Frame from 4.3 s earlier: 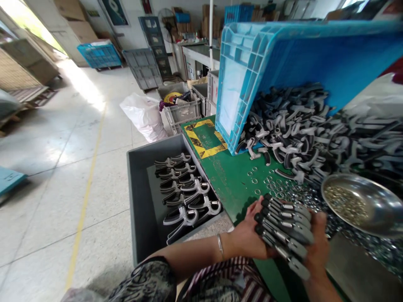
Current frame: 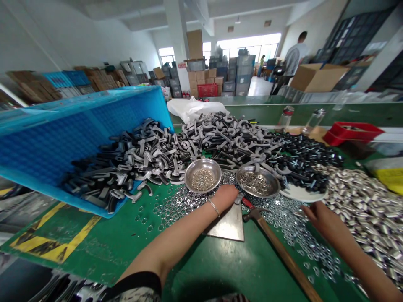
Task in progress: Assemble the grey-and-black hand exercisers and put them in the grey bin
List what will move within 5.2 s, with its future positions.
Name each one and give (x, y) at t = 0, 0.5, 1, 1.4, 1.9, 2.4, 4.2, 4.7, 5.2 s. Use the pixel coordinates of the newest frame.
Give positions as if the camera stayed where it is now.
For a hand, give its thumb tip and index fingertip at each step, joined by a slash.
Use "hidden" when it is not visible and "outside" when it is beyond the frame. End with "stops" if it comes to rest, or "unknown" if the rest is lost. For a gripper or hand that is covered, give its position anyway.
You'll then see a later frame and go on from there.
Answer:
grey-and-black T-shaped exerciser handle: (239, 199) (237, 193) (212, 214) (211, 213) (215, 216) (214, 218) hidden (208, 211) (223, 217)
silver coil spring: hidden hidden (234, 206) (222, 213) (226, 217) (229, 214) hidden (201, 198) (218, 203)
silver coil spring: hidden hidden hidden (224, 231) (236, 247) stops
left hand: (235, 193)/(235, 195) (228, 191)/(231, 192) (222, 212)/(221, 210) (221, 211)/(220, 210) (224, 217)/(223, 215) (213, 225)/(215, 209) unknown
right hand: (302, 205)/(312, 211) (288, 199)/(282, 199) (238, 199)/(240, 204) (224, 207)/(229, 215) (228, 212)/(227, 215) (226, 216)/(230, 213) unknown

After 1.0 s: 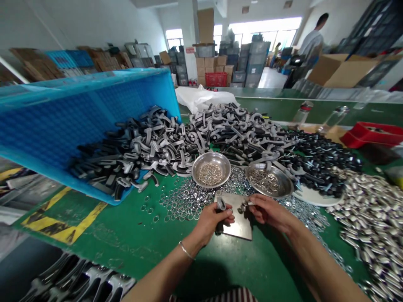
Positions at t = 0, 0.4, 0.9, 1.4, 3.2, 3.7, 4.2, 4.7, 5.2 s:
grey-and-black T-shaped exerciser handle: (221, 211) (220, 210) (224, 214) (223, 215) hidden (218, 209) (233, 216) (224, 220) (228, 222)
silver coil spring: (244, 206) (232, 212) (236, 216) (241, 214) hidden (211, 194) (228, 201) (215, 202) (221, 206)
silver coil spring: hidden (232, 229) (244, 247) stops
black adjustment knob screw: hidden hidden hidden hidden hidden hidden (297, 181) (244, 212) (240, 223)
left hand: (233, 211)/(230, 207) (232, 210)/(230, 208) (235, 216)/(233, 213) (222, 223)/(223, 207) unknown
right hand: (250, 199)/(251, 203) (235, 206)/(239, 215) (239, 211)/(237, 214) (238, 216)/(240, 213) unknown

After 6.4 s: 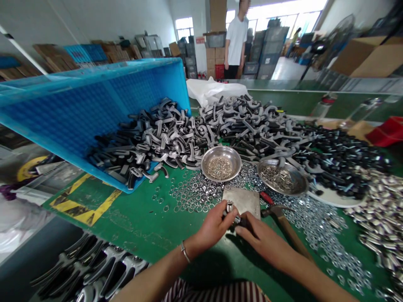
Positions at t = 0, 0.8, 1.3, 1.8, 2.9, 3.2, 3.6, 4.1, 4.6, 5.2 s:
grey-and-black T-shaped exerciser handle: (233, 218) (233, 218) (238, 220) (236, 218) (236, 206) stops
silver coil spring: (230, 207) (228, 204) (235, 215) (231, 203) hidden hidden hidden (247, 199) stops
silver coil spring: hidden hidden hidden hidden (263, 242) (334, 220) hidden hidden hidden hidden
black adjustment knob screw: (242, 222) (242, 220) (242, 224) (244, 220) (240, 214) stops
wooden-handled claw hammer: (292, 236) (292, 236) (292, 236) (292, 236) (292, 236) (292, 236) (296, 234) (291, 233) (290, 231) (293, 217)
left hand: (236, 210)/(236, 214) (234, 207)/(236, 211) (240, 212)/(241, 214) (236, 205)/(238, 207) (275, 180)/(273, 180) (277, 182)/(276, 181) (268, 190)/(274, 192) (283, 263)/(290, 262) (282, 261)/(286, 257) (239, 195)/(237, 198)
right hand: (238, 225)/(240, 235) (241, 220)/(240, 232) (243, 216)/(239, 233) (243, 219)/(243, 232) (271, 244)/(269, 249) (322, 223)/(319, 217) (294, 247)/(293, 244) (287, 240)/(290, 242) (286, 239)/(288, 239) (289, 226)/(286, 220)

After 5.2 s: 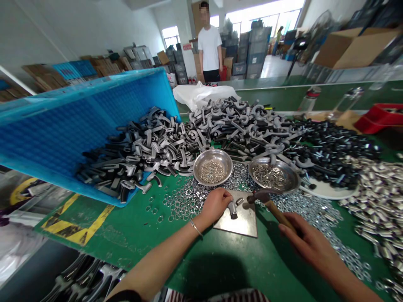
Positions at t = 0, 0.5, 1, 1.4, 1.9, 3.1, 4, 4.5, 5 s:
grey-and-black T-shaped exerciser handle: (230, 207) (232, 208) (230, 205) (226, 211) hidden (229, 244) (235, 221) (236, 218) (236, 218)
grey-and-black hooked exerciser handle: hidden hidden hidden hidden (202, 135) (223, 220) (234, 203) (226, 210) (226, 210)
silver coil spring: (239, 201) (239, 201) (240, 207) hidden hidden (236, 218) (238, 205) (241, 206) (241, 206)
black adjustment knob screw: (234, 216) (234, 216) (233, 220) (232, 223) hidden hidden (247, 221) stops
wooden-handled claw hammer: (280, 217) (269, 210) (261, 209) (259, 195) (259, 195) (259, 195) (271, 219) (305, 242) (308, 244)
left hand: (232, 198)/(231, 201) (237, 208)/(234, 198) (237, 224)/(229, 190) (211, 153)/(211, 149) (203, 139)/(204, 141) (226, 220)/(230, 222) (238, 215)/(230, 205) (262, 178)/(261, 180) (267, 175)/(266, 176)
right hand: (281, 226)/(279, 219) (277, 223)/(270, 209) (267, 221)/(258, 203) (243, 216)/(237, 206) unknown

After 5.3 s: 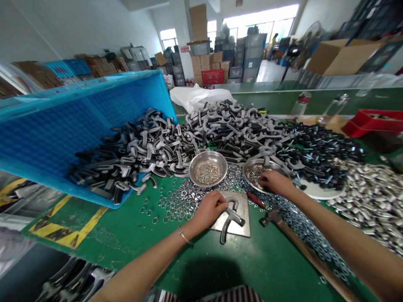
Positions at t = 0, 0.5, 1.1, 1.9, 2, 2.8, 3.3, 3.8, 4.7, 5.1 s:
grey-and-black T-shaped exerciser handle: (229, 219) (229, 221) (234, 220) (232, 221) (233, 222) (222, 223) (222, 215) (220, 215) (220, 220) (220, 220)
grey-and-black hooked exerciser handle: (232, 203) (231, 203) (231, 203) (232, 205) (233, 205) (237, 227) (235, 228) (235, 229) (234, 225) (234, 225)
silver coil spring: (235, 207) (235, 207) (236, 208) (235, 210) (235, 211) (226, 206) stops
wooden-handled claw hammer: (297, 243) (297, 243) (297, 243) (273, 221) (269, 221) (275, 243) stops
red-handled screwdriver: (254, 199) (254, 199) (254, 199) (254, 199) (254, 199) (254, 199) (260, 188) (242, 197) (246, 202) (243, 202)
left hand: (229, 202)/(227, 205) (228, 206)/(226, 208) (232, 223)/(231, 210) (229, 224)/(232, 213) (229, 224)/(232, 213) (221, 211)/(220, 196) (226, 221)/(221, 207) (225, 224)/(220, 210) (202, 175)/(203, 177) (199, 171)/(199, 173)
right hand: (261, 181)/(261, 183) (248, 196)/(246, 197) (238, 200)/(239, 204) (261, 219)/(259, 220) (254, 213)/(251, 215) (272, 214)/(278, 222) (247, 195)/(250, 197) (234, 201)/(236, 203) (242, 188)/(242, 190) (204, 178)/(205, 174)

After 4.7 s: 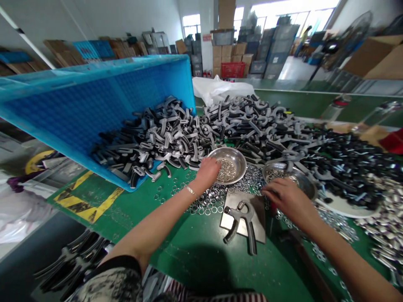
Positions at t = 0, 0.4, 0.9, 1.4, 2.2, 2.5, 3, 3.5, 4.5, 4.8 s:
grey-and-black T-shaped exerciser handle: (234, 221) (234, 221) (234, 226) (233, 230) (235, 223) stops
wooden-handled claw hammer: (308, 263) (308, 263) (308, 263) (308, 263) (308, 263) (308, 263) (317, 261) (271, 232) (288, 243) (287, 244)
left hand: (220, 172)/(220, 174) (216, 168)/(216, 170) (244, 214)/(239, 214) (237, 226)/(243, 217) (228, 197)/(232, 193) (213, 169)/(214, 172) (218, 168)/(220, 168) (233, 198)/(235, 199) (244, 203)/(242, 203) (244, 201)/(242, 203)
right hand: (264, 193)/(263, 195) (221, 175)/(222, 172) (225, 168)/(225, 169) (250, 191)/(252, 194) (248, 223)/(242, 218) (265, 233)/(251, 219) (311, 272)/(308, 269) (271, 237)/(272, 246) (281, 245)/(278, 260) (281, 247)/(284, 267)

